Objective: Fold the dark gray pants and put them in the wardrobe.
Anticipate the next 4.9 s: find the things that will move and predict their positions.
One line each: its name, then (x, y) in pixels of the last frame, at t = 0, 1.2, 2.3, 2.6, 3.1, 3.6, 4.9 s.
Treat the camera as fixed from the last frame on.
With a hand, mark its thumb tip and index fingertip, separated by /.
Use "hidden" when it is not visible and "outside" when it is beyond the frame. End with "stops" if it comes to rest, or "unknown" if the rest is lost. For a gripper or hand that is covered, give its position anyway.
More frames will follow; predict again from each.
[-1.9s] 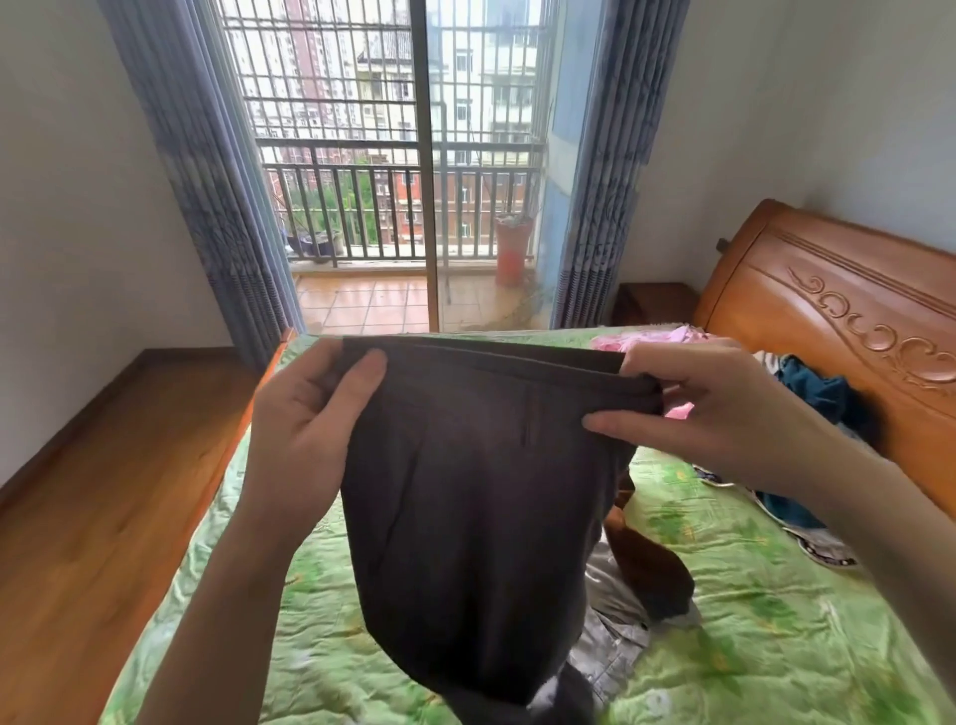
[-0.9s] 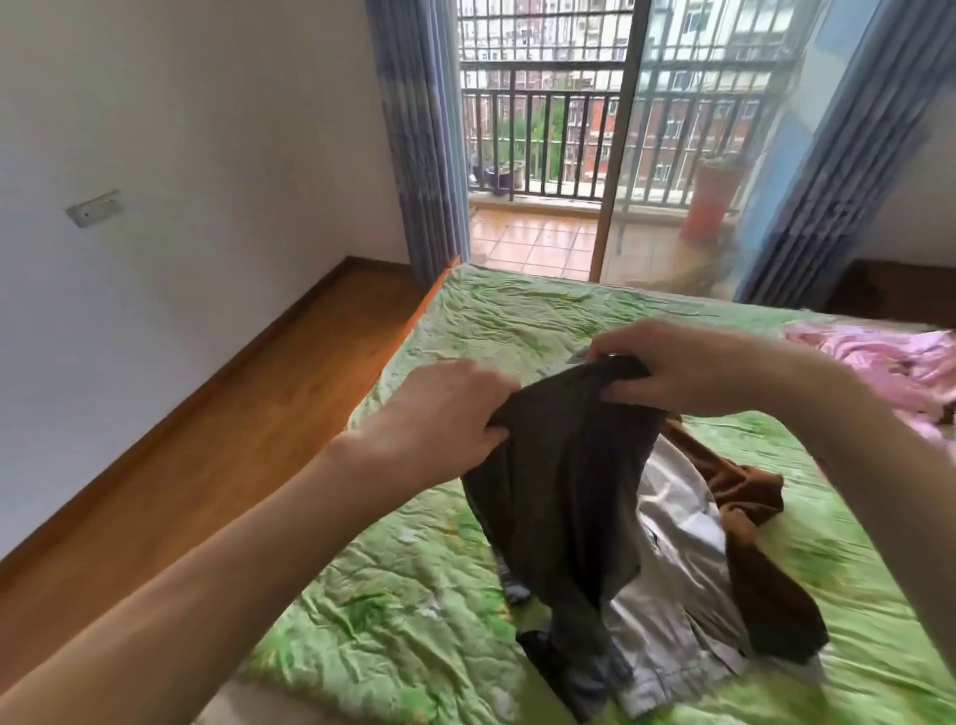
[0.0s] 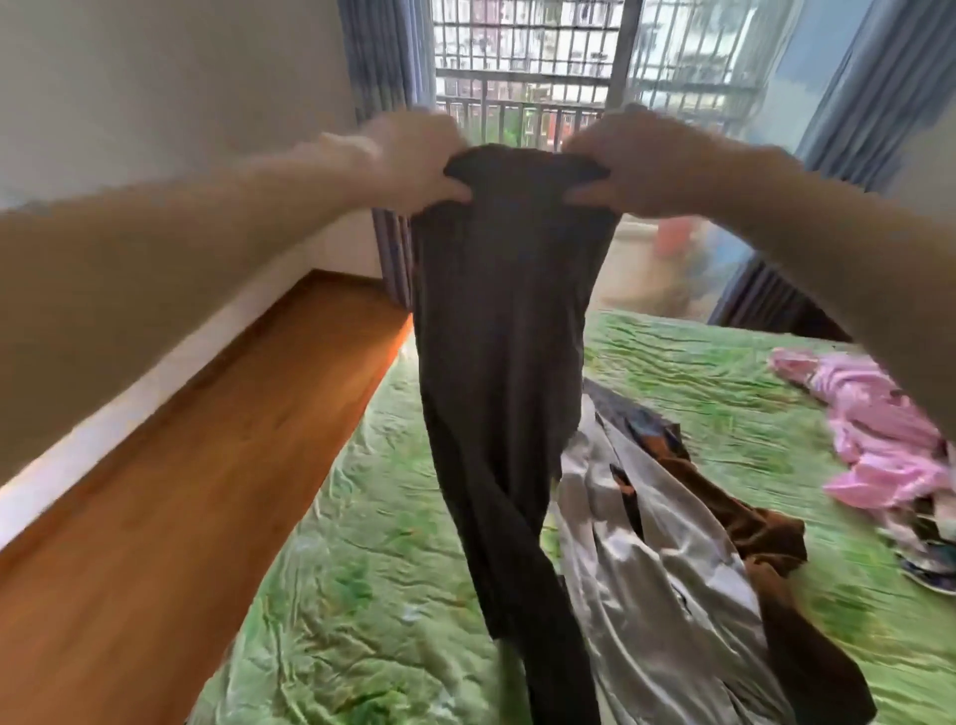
dark gray pants: (505, 411) (461, 535) (481, 600) (484, 622) (489, 631) (490, 632) (484, 601)
left hand: (474, 196)/(452, 190) outside/(400, 706) outside outside/(465, 696) outside outside (452, 694)/(449, 717)
right hand: (563, 200)/(574, 190) (508, 663)/(496, 653) outside outside/(480, 690) outside outside (528, 699)/(530, 706)

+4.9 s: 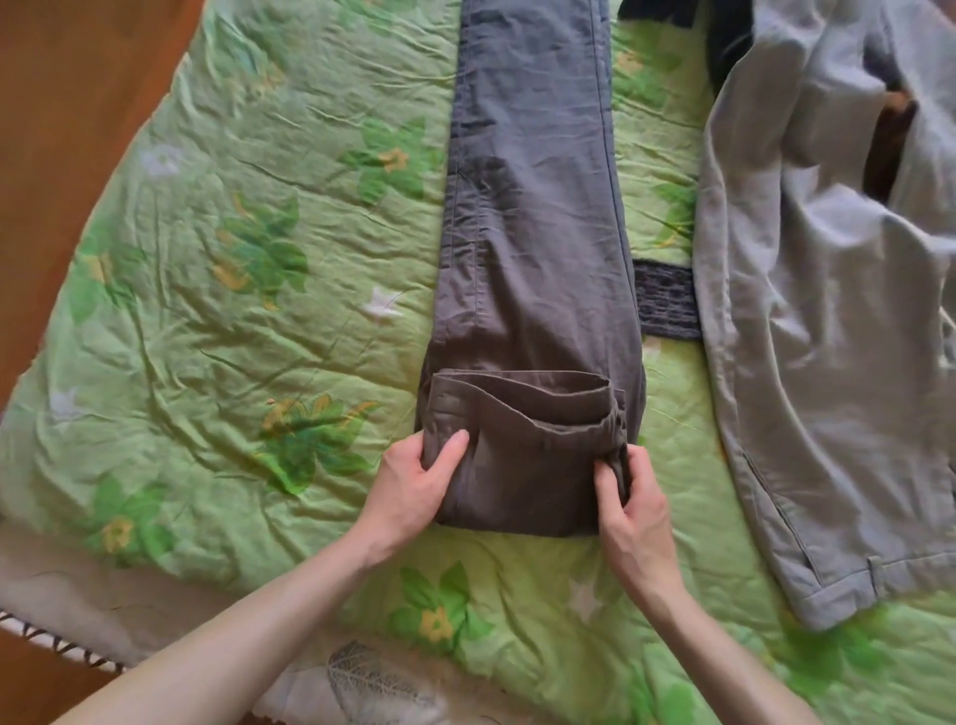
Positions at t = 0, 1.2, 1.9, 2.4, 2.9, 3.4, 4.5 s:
dark gray pants: (533, 299) (536, 302) (534, 332) (537, 311) (527, 289) (528, 271) (536, 286)
left hand: (461, 438)/(453, 470) (490, 534)/(500, 426) (479, 569)/(513, 488) (474, 429)/(460, 422) (456, 366)/(448, 340) (506, 406)/(494, 342) (464, 449)/(487, 383)
right hand: (599, 460)/(601, 470) (539, 465)/(558, 399) (619, 561)/(589, 503) (635, 436)/(643, 447) (626, 328)/(625, 342) (557, 389)/(596, 337) (626, 461)/(629, 410)

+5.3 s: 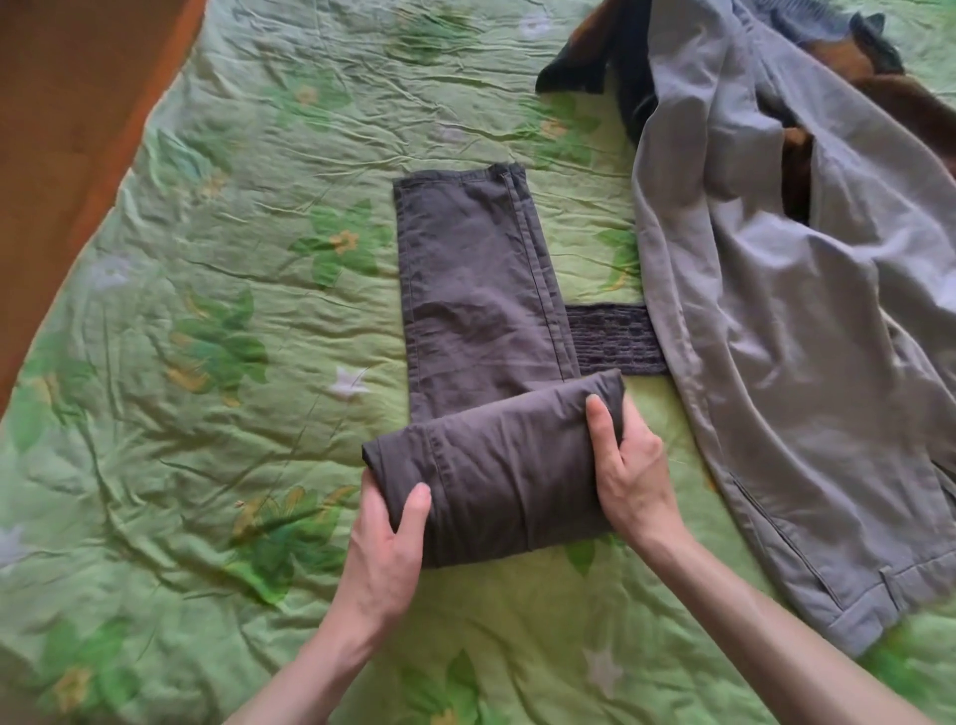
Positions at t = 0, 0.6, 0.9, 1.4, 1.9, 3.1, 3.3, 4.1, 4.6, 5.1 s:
dark gray pants: (490, 404) (492, 394) (494, 389) (495, 395) (523, 434) (523, 423) (519, 424) (529, 453) (511, 410) (510, 398)
left hand: (422, 484)/(398, 455) (445, 473)/(446, 421) (463, 492)/(457, 431) (457, 574)/(477, 474) (458, 463)/(446, 446) (443, 473)/(432, 397) (470, 538)/(481, 442) (442, 486)/(433, 426) (439, 427)/(399, 419) (447, 394)/(420, 418)
right hand: (598, 398)/(594, 415) (562, 452)/(580, 395) (554, 457)/(581, 396) (581, 539)/(564, 431) (638, 462)/(650, 480) (613, 450)/(643, 406) (576, 468)/(583, 415) (612, 518)/(639, 456) (578, 386)/(635, 343) (563, 399)/(606, 352)

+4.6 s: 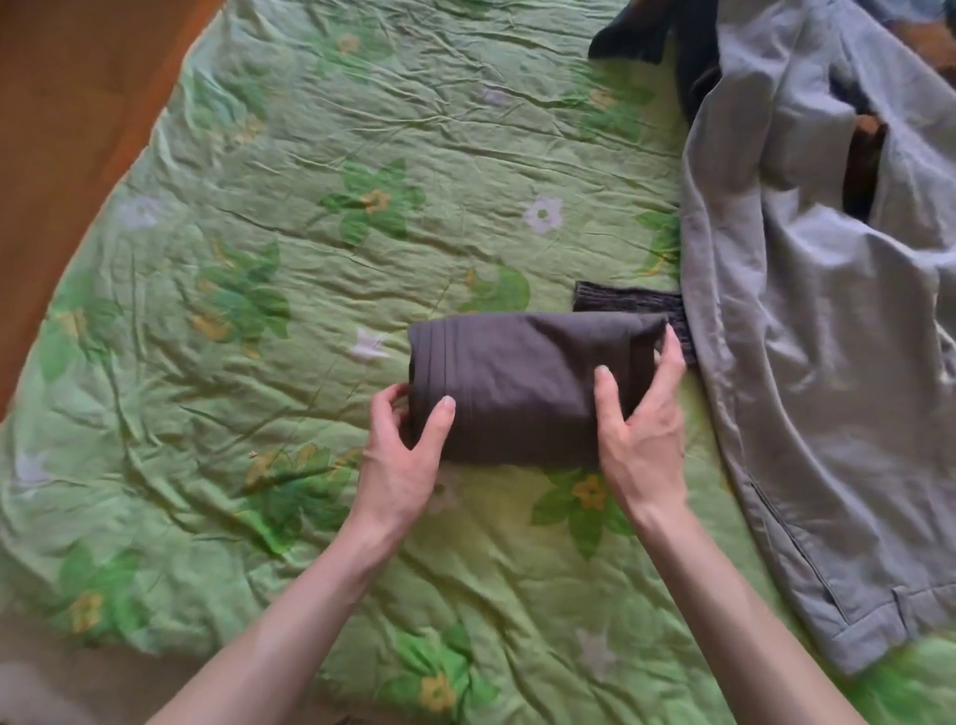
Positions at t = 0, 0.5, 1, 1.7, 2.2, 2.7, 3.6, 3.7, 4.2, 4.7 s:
dark gray pants: (530, 389) (530, 377) (529, 376) (564, 374) outside hidden hidden hidden hidden hidden
left hand: (457, 398)/(416, 387) (466, 366)/(436, 388) (484, 367)/(465, 356) (550, 365)/(501, 313) outside/(693, 237) unknown
right hand: (602, 371)/(666, 332) (584, 383)/(633, 340) (566, 349)/(611, 298) (666, 364)/(666, 348) unknown

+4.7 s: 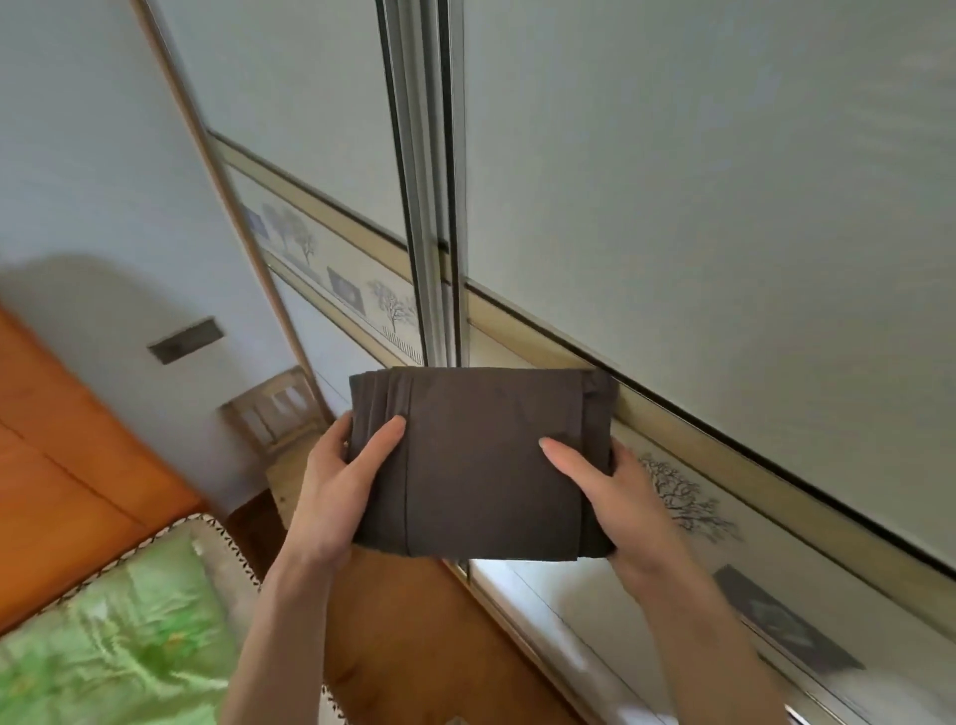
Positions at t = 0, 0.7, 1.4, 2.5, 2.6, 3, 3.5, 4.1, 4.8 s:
dark gray pants: (484, 463) (532, 469) (591, 544) (676, 560) (672, 527) (701, 482) (839, 478) (907, 421) (860, 294)
white sliding wardrobe door: (717, 329) (717, 329) (850, 423) outside outside hidden hidden outside outside
left hand: (402, 419)/(387, 403) (435, 329)/(439, 313) (489, 376)/(510, 369) (578, 394)/(622, 356) (579, 380)/(620, 330) (594, 311)/(642, 272) (734, 277)/(777, 227) (775, 194)/(822, 153) (800, 116)/(782, 102)
right hand: (541, 444)/(550, 422) (512, 397)/(547, 410) (548, 481)/(583, 497) (771, 557)/(751, 538) (829, 549)/(853, 557) outside outside outside outside

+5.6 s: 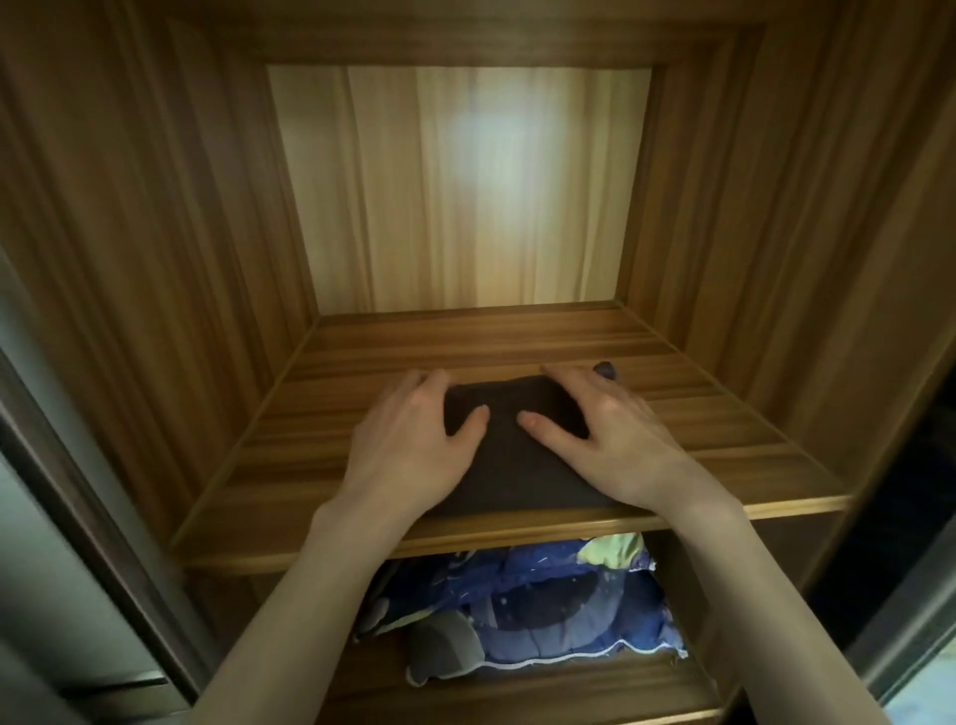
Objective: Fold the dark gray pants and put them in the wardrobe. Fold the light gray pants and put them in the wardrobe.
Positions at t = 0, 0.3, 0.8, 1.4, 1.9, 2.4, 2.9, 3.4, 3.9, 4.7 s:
dark gray pants: (508, 445) (527, 443) (526, 412) (526, 412) hidden hidden hidden hidden hidden hidden
left hand: (486, 398)/(460, 374) (481, 405)/(468, 382) (561, 501)/(563, 448) outside outside unknown
right hand: (527, 410)/(541, 362) (537, 400)/(546, 372) (676, 530)/(708, 465) outside unknown

